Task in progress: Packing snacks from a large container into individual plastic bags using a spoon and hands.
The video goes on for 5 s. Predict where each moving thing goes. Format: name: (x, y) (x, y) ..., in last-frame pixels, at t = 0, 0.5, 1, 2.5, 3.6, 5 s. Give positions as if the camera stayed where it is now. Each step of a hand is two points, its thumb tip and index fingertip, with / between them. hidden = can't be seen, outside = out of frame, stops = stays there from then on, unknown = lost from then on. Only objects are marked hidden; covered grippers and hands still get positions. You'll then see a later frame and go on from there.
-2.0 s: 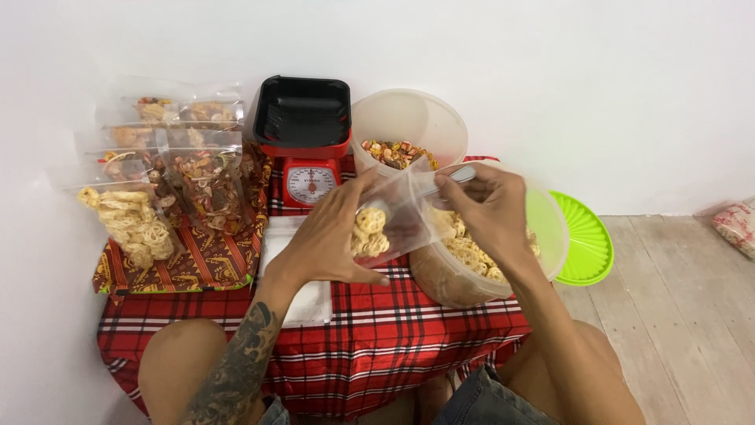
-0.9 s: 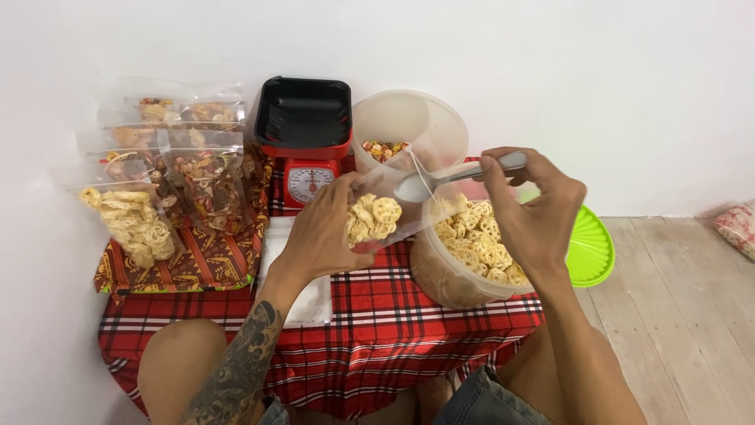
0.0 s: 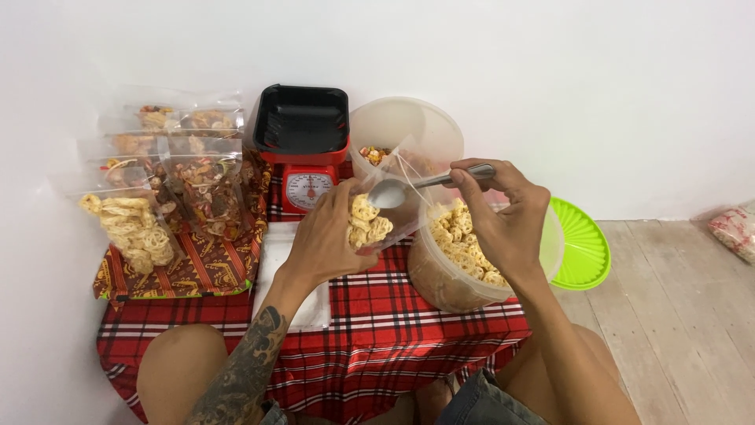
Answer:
clear zip bag of wheel crackers: (387, 210) (386, 212) (387, 209) (379, 205) (377, 205) (375, 228)
metal spoon: (427, 182) (420, 188) (429, 182) (416, 195) (409, 186) (389, 214)
left hand: (375, 257)/(361, 183) (373, 252)/(364, 179) (368, 251)/(364, 179) (361, 242)/(353, 171) (363, 239)/(353, 167) (388, 260)/(371, 184)
right hand: (457, 172)/(455, 164) (446, 180)/(443, 176) (459, 174)/(456, 168) (433, 182)/(430, 182) (439, 178)/(434, 173) (396, 214)/(391, 210)

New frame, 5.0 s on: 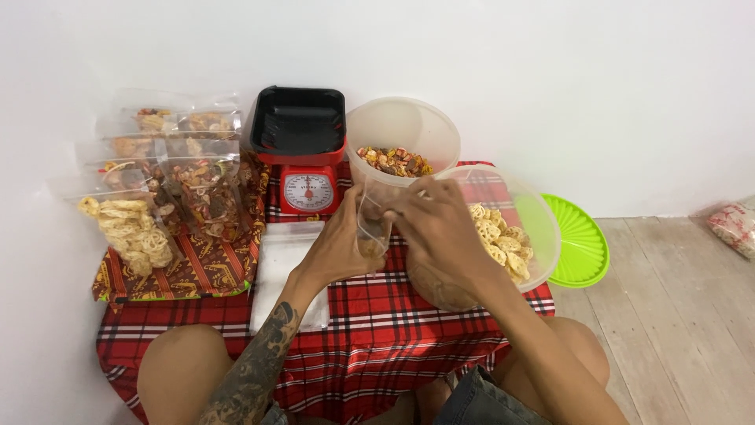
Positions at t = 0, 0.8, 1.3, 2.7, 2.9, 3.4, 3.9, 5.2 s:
metal spoon: (385, 214) hidden hidden hidden hidden hidden hidden (468, 190)
left hand: (384, 260)/(367, 184) (378, 261)/(363, 186) (377, 262)/(359, 182) (368, 262)/(357, 182) (368, 262)/(357, 181) (369, 262)/(356, 180) (373, 250)/(355, 173) (388, 264)/(377, 182)
right hand: (391, 214)/(386, 209) (380, 216)/(381, 215) (383, 214)/(384, 214) (377, 222)/(370, 222) (380, 221)/(373, 220) (379, 215)/(381, 213) (384, 213)/(379, 205) (494, 167)/(482, 178)

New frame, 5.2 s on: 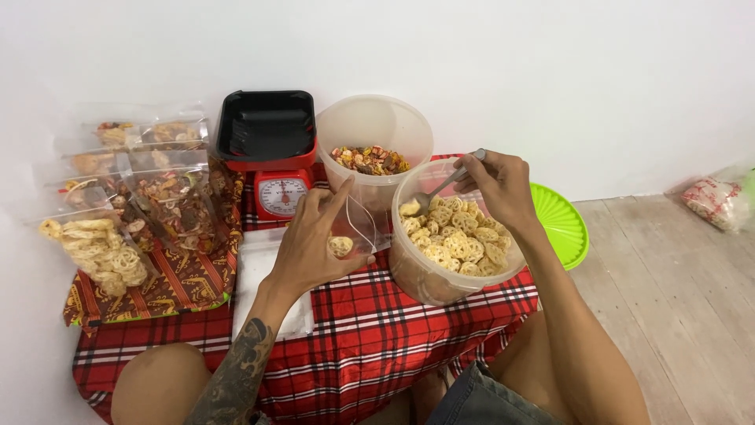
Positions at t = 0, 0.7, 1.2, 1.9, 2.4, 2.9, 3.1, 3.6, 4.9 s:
metal spoon: (445, 183) (467, 174) (392, 200) (374, 203) (349, 210) (348, 211) (366, 207) (462, 168) (467, 173)
wheel-shaped cracker: (409, 208) (417, 189) (346, 233) hidden hidden hidden hidden hidden hidden
left hand: (369, 263)/(352, 181) (372, 263)/(358, 189) (376, 275)/(357, 198) (372, 256)/(346, 177) (367, 262)/(338, 186) (370, 261)/(338, 185) (367, 260)/(338, 184) (372, 261)/(348, 181) (376, 266)/(356, 184)
right hand: (468, 158)/(458, 169) (505, 147)/(493, 153) (408, 182)/(401, 187) (387, 194)/(382, 199) (363, 216)/(352, 211) (354, 216)/(348, 214) (379, 198)/(375, 200) (491, 139)/(481, 145) (500, 146)/(488, 154)

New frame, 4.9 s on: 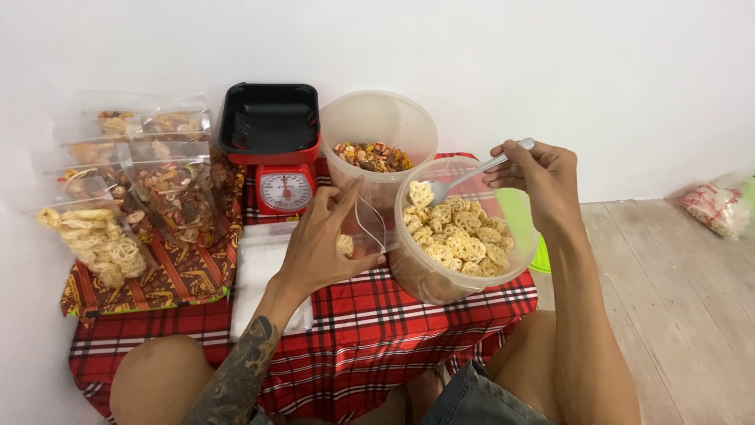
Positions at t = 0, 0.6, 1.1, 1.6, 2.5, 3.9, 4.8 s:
metal spoon: (474, 172) (396, 203) (392, 207) (388, 211) (397, 200) (475, 191) (461, 190)
wheel-shaped cracker: (420, 192) (349, 238) hidden hidden hidden hidden hidden
right hand: (509, 146)/(496, 154) (410, 187)/(404, 192) (406, 193)/(401, 193) (406, 202)/(398, 199) (438, 181)/(427, 182) (510, 161)/(498, 171) (490, 167)/(477, 176)

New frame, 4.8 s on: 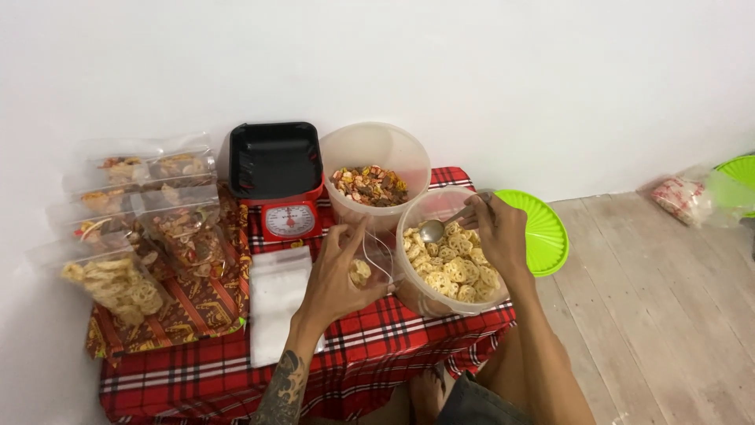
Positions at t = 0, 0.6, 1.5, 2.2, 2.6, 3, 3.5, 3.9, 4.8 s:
wheel-shaped cracker: hidden hidden hidden hidden hidden hidden (417, 233) (416, 232) (400, 239)
right hand: (479, 198)/(468, 206) (491, 198)/(477, 207) (488, 197)/(475, 204) (483, 193)/(471, 202) (469, 201)/(462, 206) (455, 199)/(452, 208) (461, 200)/(456, 211) (481, 200)/(469, 206) (482, 198)/(466, 206)

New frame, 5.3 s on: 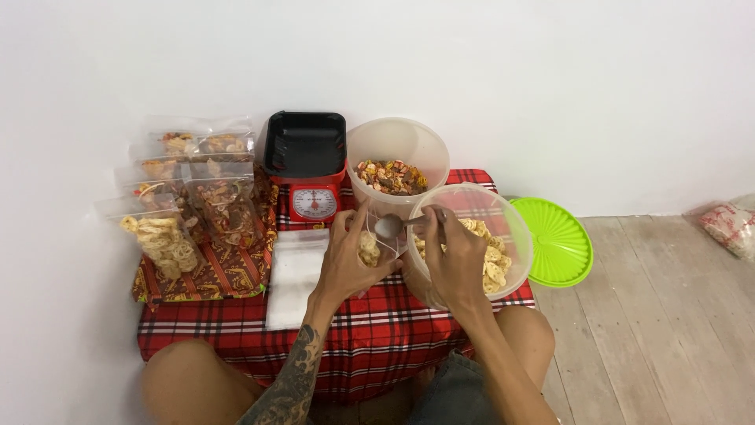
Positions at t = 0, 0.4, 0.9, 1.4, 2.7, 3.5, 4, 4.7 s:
metal spoon: (408, 222) (396, 229) (402, 225) (386, 238) (373, 243) (385, 238) (373, 243) (369, 248)
left hand: (403, 268)/(370, 200) (399, 265)/(369, 200) (396, 264)/(371, 199) (392, 273)/(366, 208) (384, 270)/(359, 209) (377, 271)/(361, 206) stops
right hand: (422, 213)/(417, 213) (402, 222)/(398, 218) (415, 222)/(411, 216) (393, 232)/(389, 232) (382, 247)/(374, 243) (387, 242)/(381, 242) (381, 242)/(379, 248) (386, 245)/(373, 241)

